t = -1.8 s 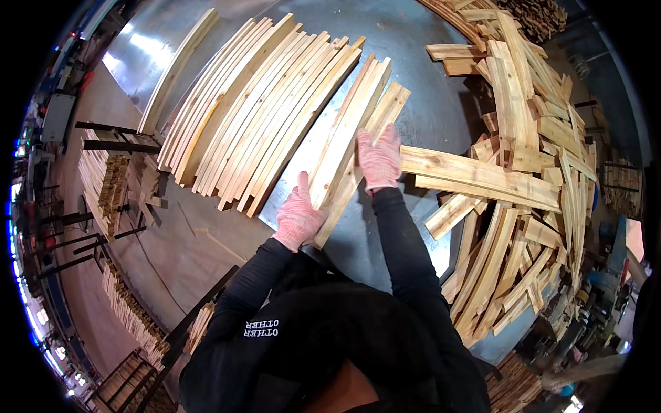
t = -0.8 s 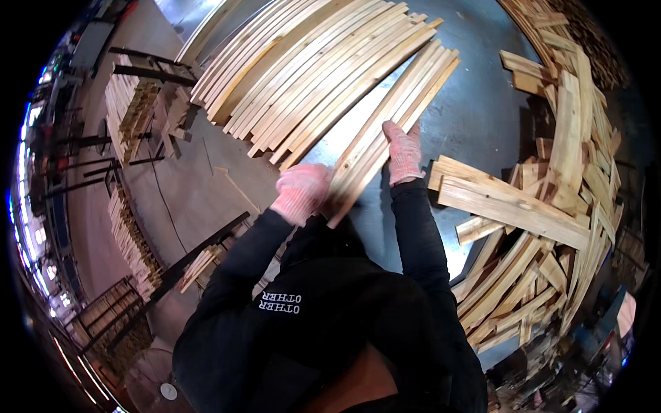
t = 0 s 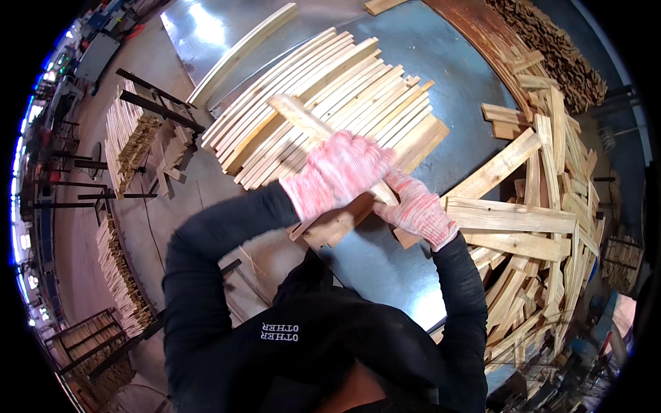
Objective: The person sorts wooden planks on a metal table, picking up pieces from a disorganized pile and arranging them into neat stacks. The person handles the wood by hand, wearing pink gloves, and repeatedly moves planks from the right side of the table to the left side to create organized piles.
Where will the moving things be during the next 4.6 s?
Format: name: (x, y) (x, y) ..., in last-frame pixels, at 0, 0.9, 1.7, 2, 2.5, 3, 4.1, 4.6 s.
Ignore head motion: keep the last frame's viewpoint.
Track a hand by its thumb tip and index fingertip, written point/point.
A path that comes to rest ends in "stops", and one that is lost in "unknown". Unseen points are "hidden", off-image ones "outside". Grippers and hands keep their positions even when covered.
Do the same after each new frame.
large row of pale planks: (315, 103) (320, 131) (319, 132) (293, 90) (250, 43) (236, 34) stops
bundle of knotty planks: (398, 165) (372, 181) (379, 185) (338, 126) (262, 56) hidden hidden hidden
single pale plank: (330, 148) (318, 127) hidden hidden hidden hidden hidden hidden
slim bundle of long planks: (238, 50) (238, 50) (247, 44) (203, 49) (241, 14) (235, 31) stops
few tan planks: hidden hidden (448, 137) (448, 137) (448, 137) (442, 131) (435, 165) (264, 91)
left hand: (357, 178)/(369, 153) (297, 131)/(297, 112) (229, 78)/(219, 63) (189, 85)/(183, 70) (210, 56)/(202, 38) (204, 60)/(200, 42) (247, 70)/(246, 55) (245, 61)/(247, 57)
right hand: (386, 195)/(389, 156) (408, 157)/(402, 160) (381, 203)/(391, 194) (337, 127)/(364, 129) (258, 48)/(286, 65) (403, 103)/(449, 117) (402, 180)/(438, 179) (282, 75)/(294, 85)

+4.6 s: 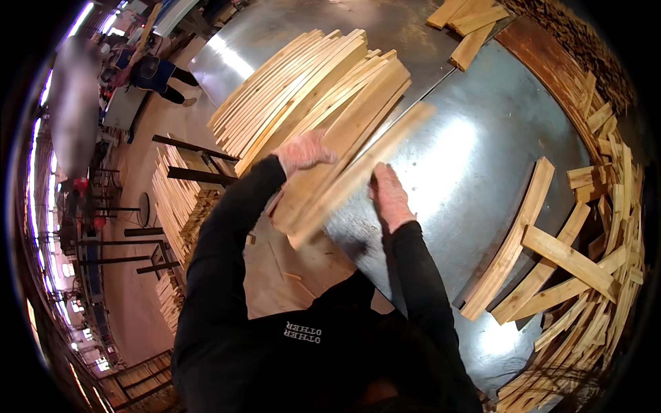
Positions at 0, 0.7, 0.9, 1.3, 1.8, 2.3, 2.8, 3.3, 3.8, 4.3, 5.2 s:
few tan planks: (356, 178) (341, 130) (350, 124) hidden hidden hidden hidden hidden hidden hidden hidden
tan wooden plank: hidden hidden hidden (575, 215) (561, 176) (508, 205) (331, 96) hidden hidden hidden hidden
bundle of tan planks: (516, 240) (516, 240) (516, 240) (516, 240) (516, 240) (516, 240) (507, 247) (500, 242) (485, 246) (494, 248) (483, 252)
left hand: (339, 155)/(335, 143) (322, 173)/(314, 140) (315, 168)/(316, 140) (433, 216)/(426, 184) (534, 198)/(520, 183) (497, 236)/(524, 192) (328, 119)/(315, 101) (446, 225)/(445, 216) (475, 275)/(472, 265) (483, 270)/(484, 265) (480, 269)/(476, 263)
right hand: (385, 169)/(392, 170) (336, 139)/(328, 145) (339, 125)/(331, 126) (498, 222)/(520, 218) (533, 206)/(529, 201) (520, 280)/(525, 249) (494, 260)/(528, 249) (497, 259)/(502, 247) (549, 269)/(568, 248) (503, 287)/(501, 280) (562, 271)/(583, 268)

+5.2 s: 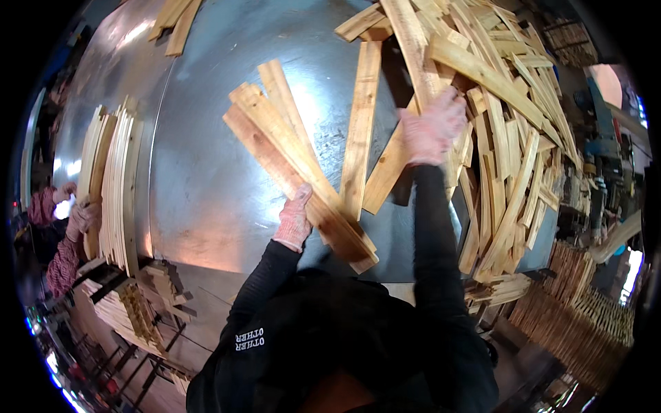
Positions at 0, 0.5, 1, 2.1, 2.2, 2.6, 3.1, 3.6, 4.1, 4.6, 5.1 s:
bundle of tan planks: (297, 170) (291, 173) (212, 176) (233, 165) (234, 162) (225, 171) (200, 183) (191, 186) (187, 183) (181, 182) (157, 157)
long golden plank: hidden (412, 114) (356, 98) (296, 154) (275, 157) (279, 170) (281, 167) (230, 171) (213, 180) (199, 170) (173, 139)
golden knotty plank: hidden hidden hidden hidden hidden (295, 127) (307, 147) (256, 154) (249, 162) stops
left hand: (305, 187)/(306, 183) (304, 187)/(309, 180) (222, 192)/(217, 188) (256, 207)/(208, 184) (254, 205)/(207, 182) (244, 203)/(203, 180) (215, 216)/(179, 197) (208, 214)/(178, 191) (203, 219)/(171, 198) (180, 209)/(186, 199) (189, 205)/(156, 192)
right hand: (396, 121)/(422, 97) (340, 144)/(360, 111) (368, 112)/(368, 89) (291, 143)/(312, 106) (265, 152)/(284, 121) (278, 145)/(294, 131) (290, 164)/(317, 139) (244, 161)/(264, 146) (205, 187)/(228, 154) (187, 201)/(209, 173) (212, 184)/(211, 156)

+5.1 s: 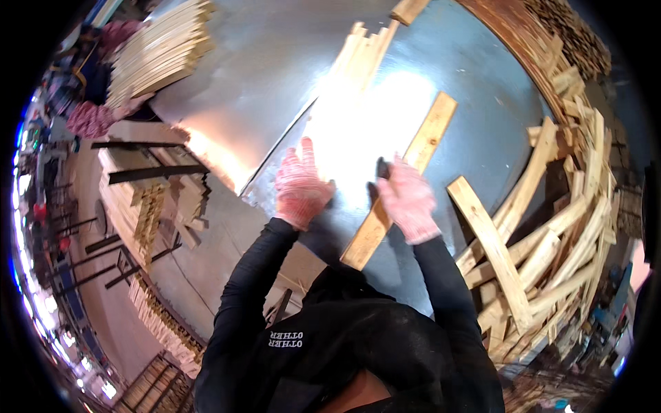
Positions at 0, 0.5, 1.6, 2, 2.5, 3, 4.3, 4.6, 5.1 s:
bundle of tan planks: (341, 108) (275, 68) (265, 85) stops
golden knotty plank: (403, 181) (403, 181) (403, 181) (403, 181) (403, 181) (403, 181) (403, 181) (403, 181) (381, 136)
pair of pale planks: hidden hidden (470, 333) (537, 294) (434, 172) (433, 174) (398, 180) (290, 121) (301, 131)
thin pale plank: hidden hidden hidden (538, 165) (538, 165) (527, 182) (525, 176) (508, 214) (455, 196)
left hand: (329, 178)/(303, 138) (234, 142)/(220, 103) (477, 299)/(496, 282) (482, 344)/(492, 315) (424, 215)/(403, 182) (408, 231)/(407, 200) (340, 216)/(329, 183) (285, 158)/(267, 146) (369, 194)/(359, 173)
right hand: (384, 185)/(397, 157) (462, 285)/(498, 282) (465, 342)/(480, 348) (525, 307)/(553, 308) (494, 264)/(512, 242) (523, 215)/(540, 197) (533, 217)/(550, 200) (513, 237)/(530, 223) (441, 226)/(450, 217)

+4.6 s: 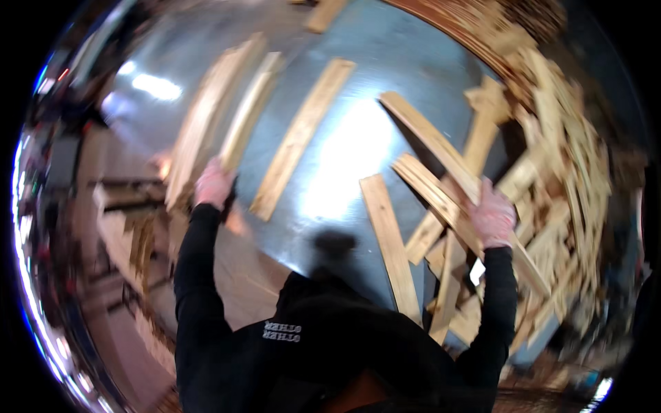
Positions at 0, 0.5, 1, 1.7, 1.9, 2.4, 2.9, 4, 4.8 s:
golden knotty plank: (297, 136) (320, 133) (338, 155) (304, 156) (318, 161) (251, 142) (277, 116) hidden hidden
pair of pale planks: (236, 139) (240, 144) (240, 144) (240, 144) (240, 144) (240, 144) (258, 119) (255, 159) hidden
thin pale plank: (465, 181) (393, 173) (342, 153) (332, 155) (344, 160) (263, 152) (272, 133) hidden hidden
amber wooden plank: hidden hidden (517, 180) (329, 144) (327, 156) (264, 149) (282, 127) (275, 164) hidden
small bunch of light planks: hidden hidden hidden hidden hidden hidden (485, 84) (427, 125) (326, 115)
pair of reddish planks: hidden hidden hidden hidden hidden hidden (447, 222) (447, 222) (457, 171)
left hand: (234, 171)/(219, 163) (307, 188)/(298, 172) (324, 205)/(320, 189) (312, 209)/(321, 179) (332, 210)/(318, 181) (253, 195)/(228, 163) (256, 196)/(231, 161) (415, 158)/(401, 116) (310, 157)/(305, 144)
right hand: (470, 201)/(487, 182) (369, 200)/(391, 195) (491, 179)/(523, 185) (343, 169)/(338, 144) (315, 174)/(358, 156) (245, 181)/(257, 172) (488, 119)/(507, 106) (458, 32)/(481, 19) (454, 146)/(445, 149)

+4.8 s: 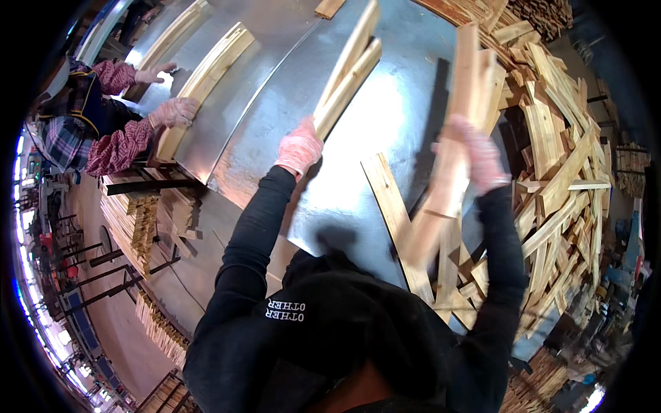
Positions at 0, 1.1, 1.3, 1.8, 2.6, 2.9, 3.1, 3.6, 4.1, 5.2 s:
small bunch of light planks: (330, 98) (337, 132) (333, 130) (333, 127) (334, 123) (327, 137) (325, 142) (322, 144) (321, 146) (325, 151)
pair of reddish planks: (456, 150) (353, 134) (344, 133) (343, 132) (339, 131) (334, 145) (336, 146) (334, 149) (334, 149) (341, 152)
flat pale plank: hidden (479, 129) (479, 129) (356, 138) (353, 143) (350, 151) (347, 150) (345, 153) (344, 153) (353, 153)
yellowish knotty plank: hidden (455, 188) (455, 188) (455, 188) (439, 271) (371, 160) (352, 152) (351, 155) (351, 153) (361, 153)
broad yellowish plank: hidden hidden hidden hidden (469, 315) (469, 315) (469, 315) (466, 302) (450, 253) (376, 159)
left hand: (315, 137)/(310, 125) (326, 189)/(299, 148) (321, 191)/(293, 152) (328, 181)/(298, 144) (315, 189)/(296, 147) (316, 205)/(295, 163) (325, 212)/(296, 172) (324, 208)/(298, 169) (328, 210)/(298, 169) (378, 76)/(374, 60)
right hand: (453, 126)/(445, 129) (359, 116)/(367, 117) (417, 127)/(437, 129) (343, 191)/(356, 177) (428, 255)/(448, 243) (379, 137)/(381, 140) (415, 222)/(421, 206) (476, 312)/(494, 290) (448, 282)/(460, 257) (365, 168)/(384, 159)

